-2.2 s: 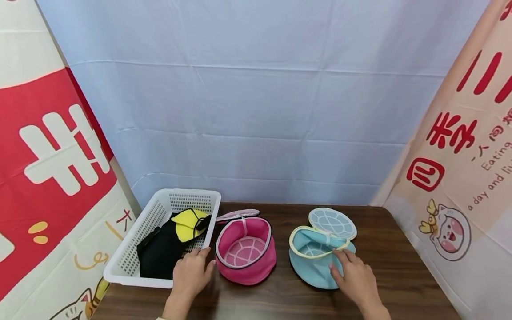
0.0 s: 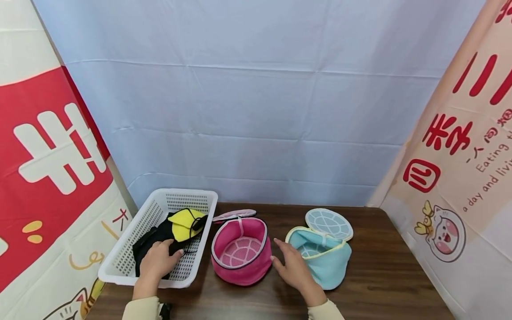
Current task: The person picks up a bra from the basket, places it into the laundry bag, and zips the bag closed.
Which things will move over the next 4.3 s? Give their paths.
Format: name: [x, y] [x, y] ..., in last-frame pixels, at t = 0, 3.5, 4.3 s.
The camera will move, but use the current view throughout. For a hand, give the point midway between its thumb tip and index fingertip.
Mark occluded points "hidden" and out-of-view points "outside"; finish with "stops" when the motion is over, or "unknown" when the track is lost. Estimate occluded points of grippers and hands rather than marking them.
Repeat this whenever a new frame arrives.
black bra: [155, 241] [161, 252] [167, 250]
left hand: [183, 246] [158, 246] [158, 246]
right hand: [278, 248] [268, 246] [266, 245]

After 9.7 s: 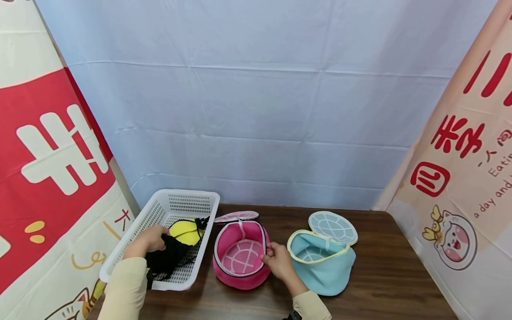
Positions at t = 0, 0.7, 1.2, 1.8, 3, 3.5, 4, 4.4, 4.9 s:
black bra: [168, 255] [164, 256] [161, 252] [162, 249] [169, 241] [181, 233] [186, 222] [189, 212] [196, 206]
left hand: [172, 243] [169, 242] [171, 238] [171, 227] [174, 224] [181, 218] [183, 214] [187, 210] [193, 203]

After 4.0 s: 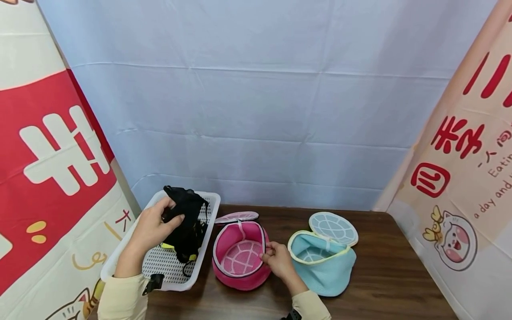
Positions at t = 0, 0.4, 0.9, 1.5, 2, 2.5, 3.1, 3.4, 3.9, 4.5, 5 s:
black bra: [186, 222] [190, 212] [197, 207] [205, 204] [213, 203] [228, 214] [232, 229] [233, 235] [235, 240] [240, 245] [240, 247]
left hand: [184, 215] [188, 210] [194, 204] [200, 200] [208, 199] [222, 208] [229, 225] [231, 230] [237, 238] stops

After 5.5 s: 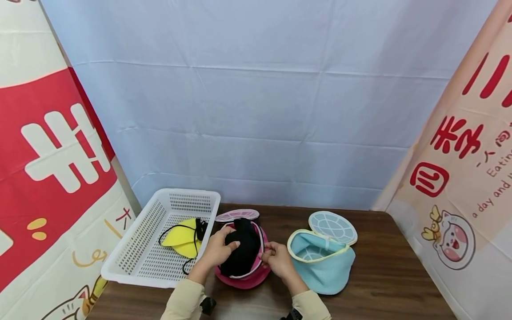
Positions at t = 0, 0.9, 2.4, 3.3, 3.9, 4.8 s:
left hand: [244, 237] [246, 237] [242, 234] [255, 249] [254, 249] [256, 252]
right hand: [267, 251] [269, 250] [266, 250] [267, 250] [267, 250] [267, 236]

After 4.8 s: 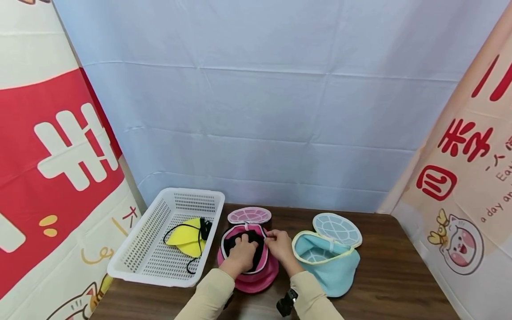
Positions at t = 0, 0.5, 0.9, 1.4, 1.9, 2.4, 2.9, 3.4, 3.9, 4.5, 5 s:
left hand: [260, 253] [259, 249] [257, 249] [257, 252] [251, 243] [236, 240] [232, 243] [231, 237] stops
right hand: [271, 237] [271, 237] [271, 235] [271, 234] [273, 239] [275, 239] [276, 240] [277, 242] [279, 243] [279, 236] [279, 229]

